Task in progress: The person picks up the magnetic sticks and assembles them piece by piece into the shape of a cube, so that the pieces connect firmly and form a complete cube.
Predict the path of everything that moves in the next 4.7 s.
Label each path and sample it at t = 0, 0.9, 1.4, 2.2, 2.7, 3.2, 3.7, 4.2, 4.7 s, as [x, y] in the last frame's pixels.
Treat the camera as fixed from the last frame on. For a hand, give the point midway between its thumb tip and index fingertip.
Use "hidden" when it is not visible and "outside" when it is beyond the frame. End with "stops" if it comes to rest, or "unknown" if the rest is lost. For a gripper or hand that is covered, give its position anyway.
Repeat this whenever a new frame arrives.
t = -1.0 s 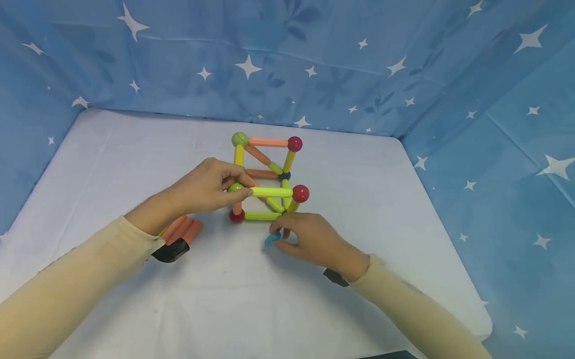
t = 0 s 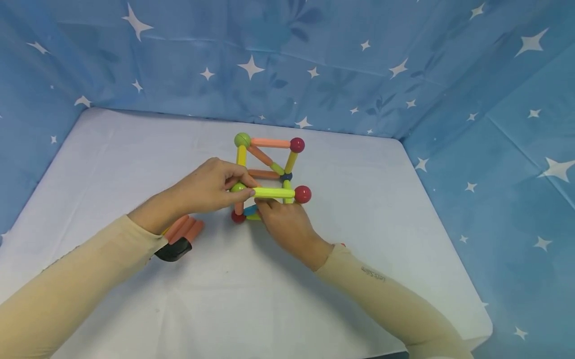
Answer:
long orange magnetic stick: [193, 233] [192, 233] [205, 255] [270, 231] [283, 214] [278, 210] [275, 226] [267, 225] [270, 205]
right hand: [265, 209] [208, 253] [215, 249] [270, 232] [286, 217] [281, 213] [276, 226] [276, 224] [278, 204]

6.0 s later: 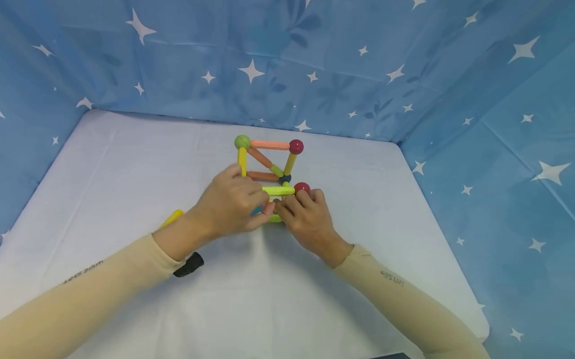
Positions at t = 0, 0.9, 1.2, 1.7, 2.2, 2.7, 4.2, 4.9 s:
magnetic stick-and-ball cube frame: [270, 181] [270, 182] [270, 181] [270, 181] [270, 181] [270, 180] [261, 173] [278, 182]
short blue magnetic stick: [256, 211] hidden hidden hidden [251, 210] [251, 210] [231, 187] hidden
long orange magnetic stick: [273, 206] [284, 204] [284, 203] [281, 202] [275, 203] [276, 202] [249, 190] hidden
right hand: [284, 203] [309, 189] [299, 192] [299, 194] [293, 196] [295, 195] [298, 156] [310, 187]

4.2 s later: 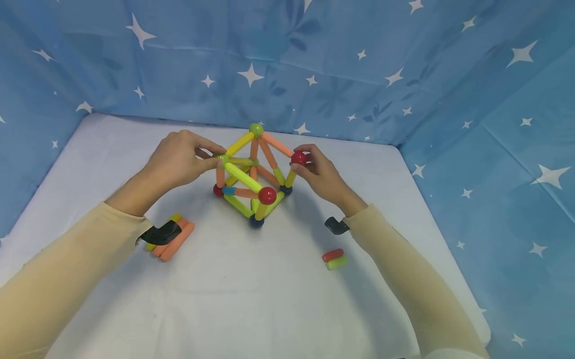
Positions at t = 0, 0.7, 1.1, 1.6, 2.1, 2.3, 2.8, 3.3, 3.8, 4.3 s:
magnetic stick-and-ball cube frame: [260, 177] [277, 186] stops
long orange magnetic stick: [177, 241] [177, 241] [177, 241] [177, 241] [177, 241] [177, 242] [196, 261] [235, 268] [277, 203] [275, 193]
left hand: [228, 159] [259, 197] [253, 196] [254, 196] [253, 195] [253, 196] [253, 195] [251, 196] [249, 196] [257, 196]
right hand: [297, 160] [309, 191] [307, 193] [305, 220] [217, 250] [203, 252] [202, 251] [249, 263] [288, 206] [286, 197]

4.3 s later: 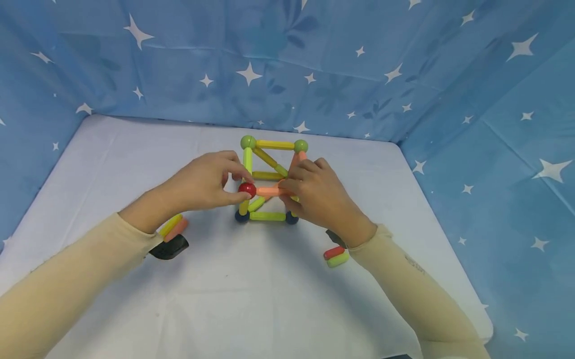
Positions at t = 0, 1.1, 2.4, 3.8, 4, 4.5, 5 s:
long orange magnetic stick: [176, 230] [176, 230] [176, 230] [176, 230] [176, 230] [158, 244] [201, 266]
short red magnetic stick: [334, 253] [334, 253] [283, 229] [281, 210] stops
right hand: [286, 195] [312, 193] [288, 233] [239, 253] [209, 255] [190, 251] [216, 266]

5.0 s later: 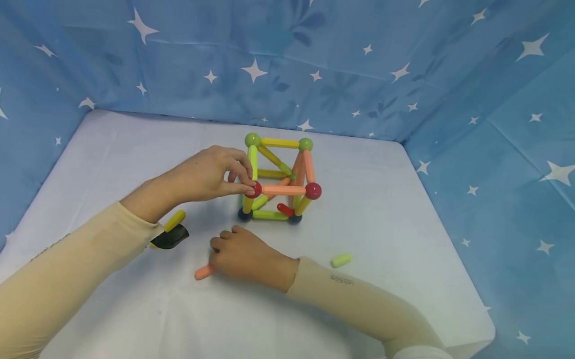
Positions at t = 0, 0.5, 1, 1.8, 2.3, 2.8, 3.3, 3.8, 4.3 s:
long orange magnetic stick: [211, 269] [275, 210] [275, 208] stops
right hand: [219, 265] [275, 214] [278, 210] [278, 205] [279, 196] [279, 198] [282, 197] [284, 200] [283, 208]

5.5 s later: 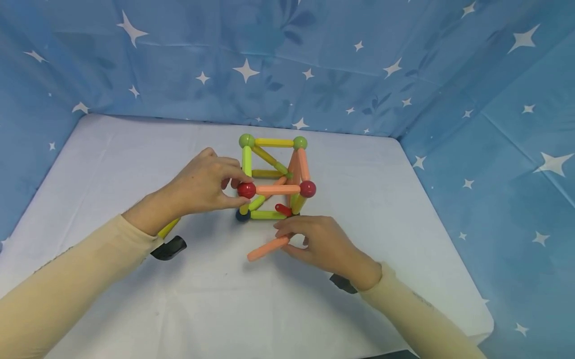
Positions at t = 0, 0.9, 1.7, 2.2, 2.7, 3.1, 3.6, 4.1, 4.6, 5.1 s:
long orange magnetic stick: [269, 248] [276, 253] [266, 205] stops
right hand: [281, 243] [275, 256] [273, 209] [273, 203] [279, 200] [283, 207] [305, 258] [309, 259] [319, 257] [353, 258]

